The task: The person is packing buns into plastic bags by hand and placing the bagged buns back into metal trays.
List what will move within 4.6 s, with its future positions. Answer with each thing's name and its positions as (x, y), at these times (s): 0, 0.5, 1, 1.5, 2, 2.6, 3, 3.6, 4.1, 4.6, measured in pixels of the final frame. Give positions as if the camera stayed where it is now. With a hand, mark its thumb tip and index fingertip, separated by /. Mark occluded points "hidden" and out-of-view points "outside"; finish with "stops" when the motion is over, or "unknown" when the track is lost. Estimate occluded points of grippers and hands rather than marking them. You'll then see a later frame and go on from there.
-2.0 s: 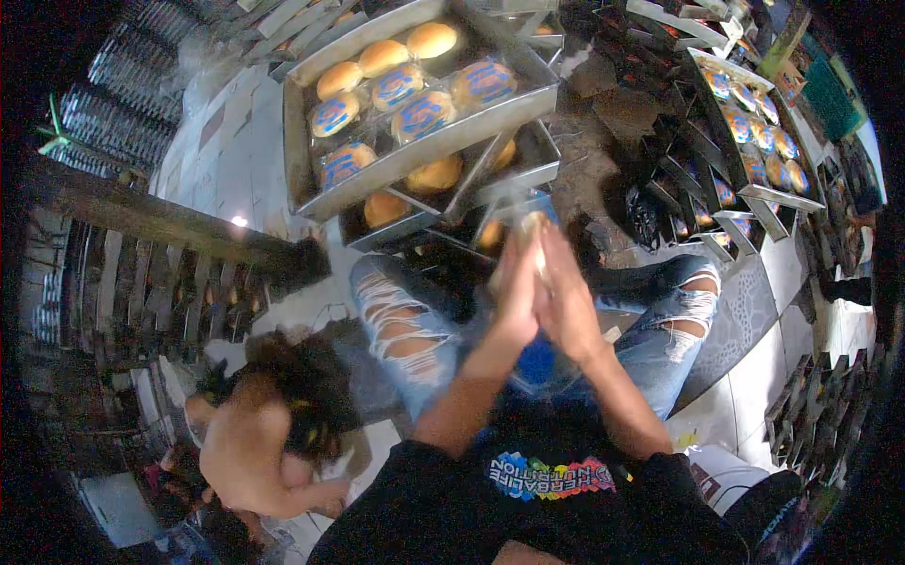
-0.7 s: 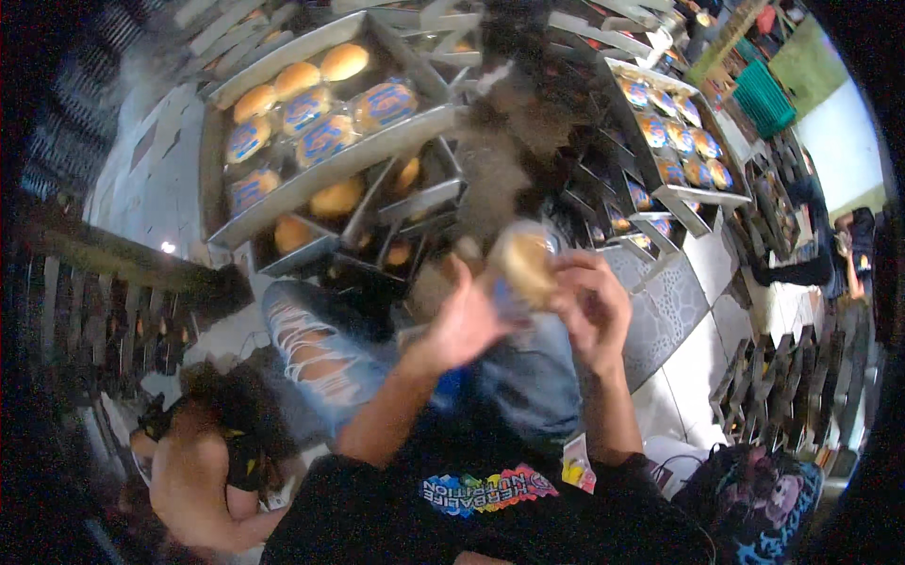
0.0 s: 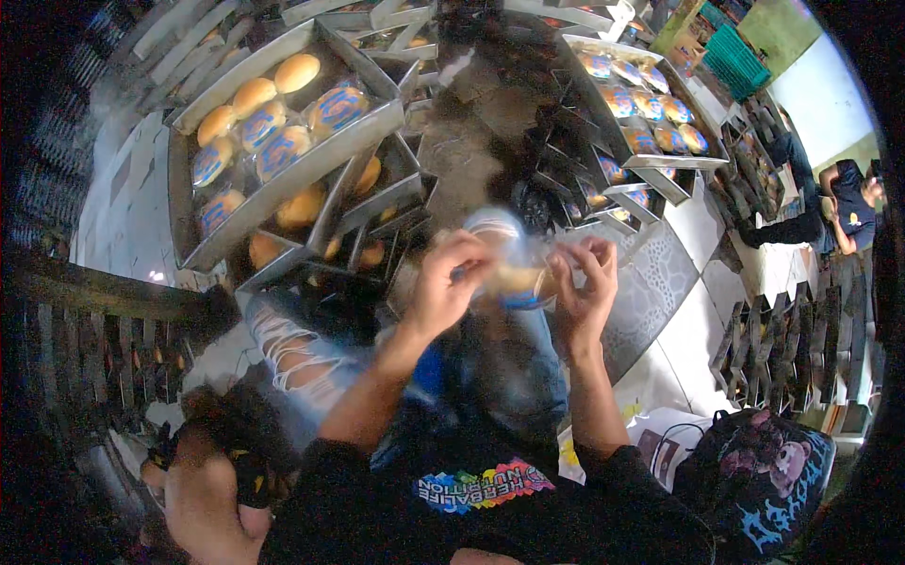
bun in printed plastic bag: (518, 280) (517, 280) (516, 285) (525, 263) (324, 39) (320, 84) stops
golden bun: (297, 72) (297, 72) (297, 72) (297, 72) (297, 72) (297, 72) (297, 72) (297, 72) (334, 63) (326, 54)
clear bag with blue print: hidden hidden hidden hidden hidden hidden (416, 250) (482, 237) (490, 264) (479, 248)
left hand: (490, 265)/(491, 256) (484, 262)/(476, 254) (468, 301)/(474, 310) (485, 301)/(503, 320) (428, 337)/(425, 331) (433, 339)/(420, 326) (380, 230)/(376, 236) (441, 242)/(432, 241) (475, 245)/(456, 236) (444, 236)/(434, 234)
right hand: (555, 255)/(568, 235) (568, 255)/(567, 254) (570, 279)/(563, 295) (537, 282)/(514, 282) (341, 64)/(328, 19) (418, 262)/(417, 252) (459, 254)/(459, 253) (530, 137)/(535, 135) (298, 66)/(306, 56) (325, 55)/(338, 38)

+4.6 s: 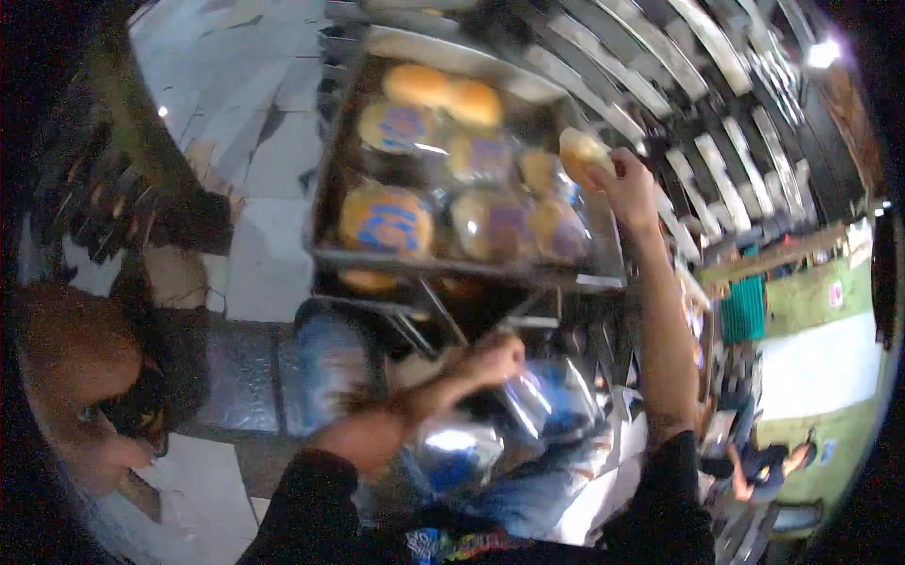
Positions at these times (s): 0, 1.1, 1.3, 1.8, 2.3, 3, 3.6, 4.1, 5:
golden bun: (584, 157) (518, 380) (525, 383) (529, 352) (533, 366) (548, 437) (556, 415) (539, 439) (531, 107)
clear bag with blue print: (549, 400) (484, 357) (485, 356) (493, 331) (496, 345) (528, 424) (543, 407) (532, 436) (531, 107)
left hand: (526, 371)/(516, 362) (528, 392)/(526, 371) (532, 421)/(552, 386) (526, 339)/(556, 342) (537, 343)/(564, 349) (573, 437)/(581, 426) (570, 430)/(564, 429) (532, 460)/(533, 466) (450, 443)/(452, 419)
right hand: (592, 165)/(607, 159) (522, 421)/(550, 392) (512, 432)/(534, 397) (511, 483)/(519, 461) (538, 528)/(539, 512) (609, 459)/(608, 454) (631, 452)/(618, 452) (575, 480)/(551, 471) (485, 411)/(477, 396)

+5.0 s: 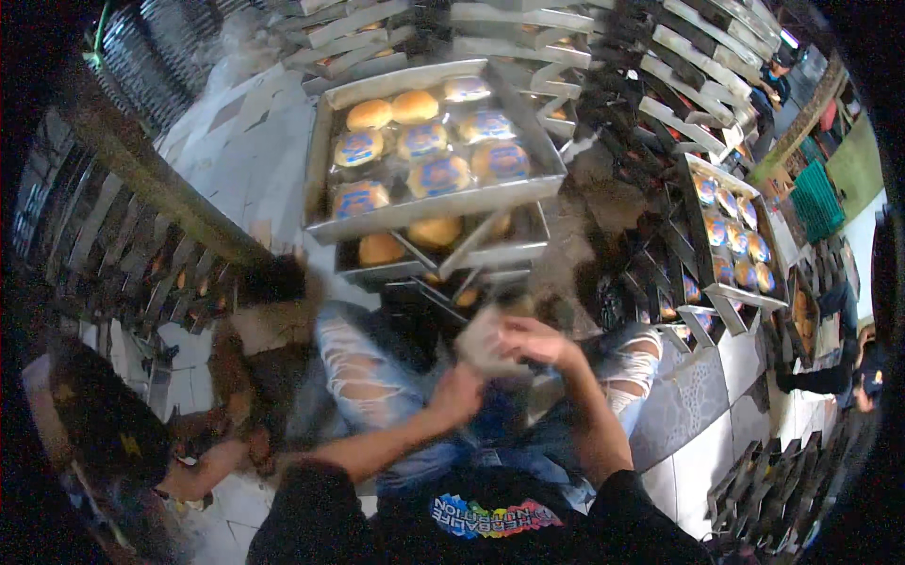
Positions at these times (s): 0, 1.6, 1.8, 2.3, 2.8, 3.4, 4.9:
golden bun: (369, 116) (369, 116) (374, 117) (418, 123) (450, 110) (619, 257) (529, 303)
golden bun: (414, 106) (391, 104) (415, 114) (445, 134) (495, 171) (487, 160) (487, 160)
clear bag with blue print: hidden (568, 352) (575, 343) (558, 347) (561, 362) (520, 296) (526, 302)
left hand: (489, 394)/(486, 369) (551, 330)/(542, 314) (560, 334)/(550, 310) (538, 321)/(527, 310) (522, 339)/(511, 336) (472, 298)/(475, 300) (494, 268)/(537, 278)
right hand: (497, 346)/(495, 338) (405, 109)/(402, 102) (392, 100)/(396, 93) (453, 108)/(457, 99) (479, 117)/(480, 123) (658, 250)/(639, 239) (511, 421)/(498, 404)

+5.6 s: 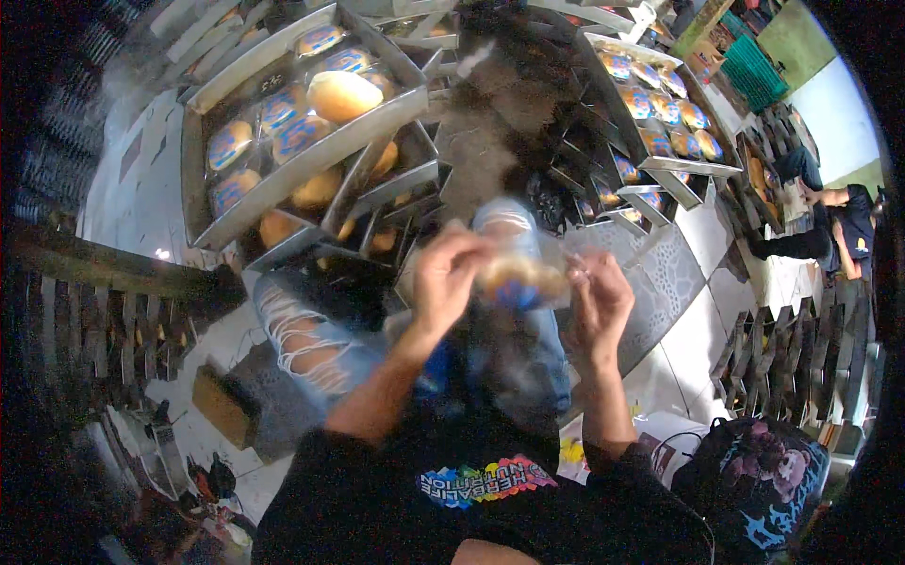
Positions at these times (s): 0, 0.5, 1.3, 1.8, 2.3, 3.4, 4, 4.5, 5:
golden bun: (520, 281) (528, 272) outside (225, 107) stops
golden bun: (344, 95) (344, 95) (344, 95) (344, 95) (344, 95) (327, 94) (491, 260) (448, 244) (412, 238)
clear bag with blue print: (520, 281) (528, 272) outside (225, 107) stops
clear bag with blue print: hidden hidden hidden (443, 347) (431, 245) (425, 232) (448, 246) (425, 234) (412, 229)
left hand: (488, 253)/(488, 244) (488, 275)/(488, 279) (447, 313)/(447, 307) (435, 331)/(423, 319) (392, 225)/(390, 233) (391, 249)/(392, 252) (418, 229)/(409, 231) (391, 178)/(375, 185) (371, 227)/(412, 207)
right hand: (572, 266)/(569, 259) (592, 265)/(581, 275) (344, 25)/outside (467, 265)/(457, 237) (478, 251)/(480, 256) (354, 65)/(365, 58) (509, 252)/(501, 243) (447, 263)/(449, 230) (413, 278)/(391, 221)

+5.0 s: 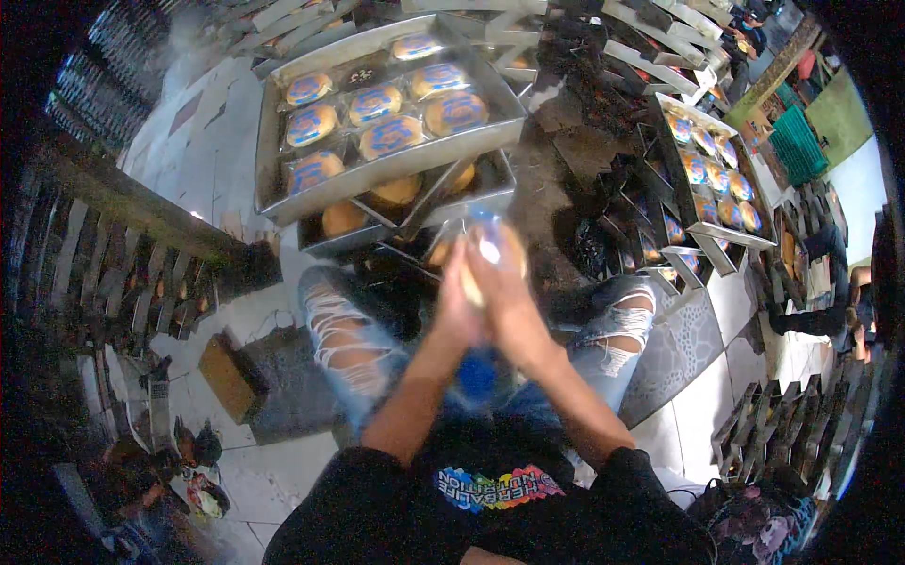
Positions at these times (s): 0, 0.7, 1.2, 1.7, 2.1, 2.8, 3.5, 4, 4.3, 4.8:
golden bun: (491, 258) (494, 233) (544, 236) (542, 237) (539, 231) (551, 233) (581, 323) (567, 316) (560, 323) (568, 332)
clear bag with blue print: (489, 250) (488, 234) (531, 235) (530, 235) (529, 229) (544, 232) (577, 324) (563, 316) (561, 317) (567, 333)
left hand: (450, 240)/(489, 229) (442, 213)/(495, 204) (500, 206)/(546, 214) (492, 193)/(549, 201) (495, 190)/(552, 200) (505, 196)/(565, 209) (539, 287)/(541, 275) (544, 286)/(549, 284) (560, 263)/(561, 258) (533, 330)/(535, 341)
right hand: (480, 296)/(475, 239) (496, 393)/(479, 376) (539, 334)/(544, 281) (533, 332)/(542, 273) (530, 333)/(556, 267) (542, 336)/(554, 285) (623, 312)/(627, 292) (633, 311)/(632, 307) (640, 280)/(634, 281) (639, 341)/(621, 346)

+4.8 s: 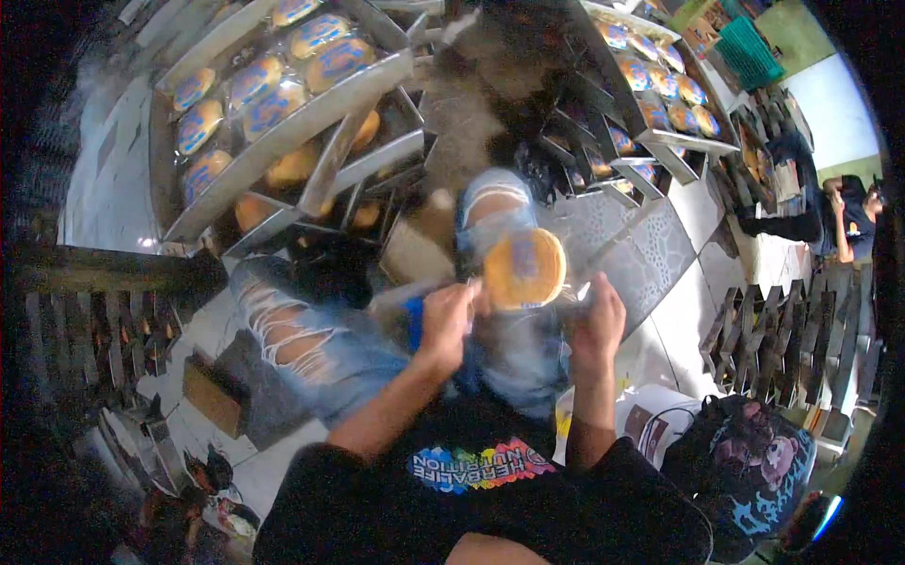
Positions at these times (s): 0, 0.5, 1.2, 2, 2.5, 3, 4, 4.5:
golden bun: (523, 268) (470, 22) (700, 54) (700, 54) (700, 54) hidden hidden hidden
clear bag with blue print: (523, 268) (462, 17) (700, 54) (700, 54) (700, 54) hidden hidden hidden
clear bag with blue print: hidden hidden hidden hidden hidden (428, 327) (432, 207) (440, 199)
metal tray of buns: (269, 96) (269, 96) (290, 74) (676, 72) (674, 80) (678, 69) stops
left hand: (475, 282)/(481, 293) (309, 285)/(280, 261) (178, 215)/(183, 213) (414, 176)/(406, 165) (404, 313)/(399, 302) (417, 324)/(406, 294) (395, 215)/(395, 221) (395, 216)/(397, 221)
right hand: (599, 275)/(579, 283) (275, 67)/outside (420, 51)/(410, 59) (737, 164)/(727, 157) (739, 168)/(741, 175) (405, 230)/(403, 211) (486, 172)/(490, 175) (492, 162)/(495, 167)

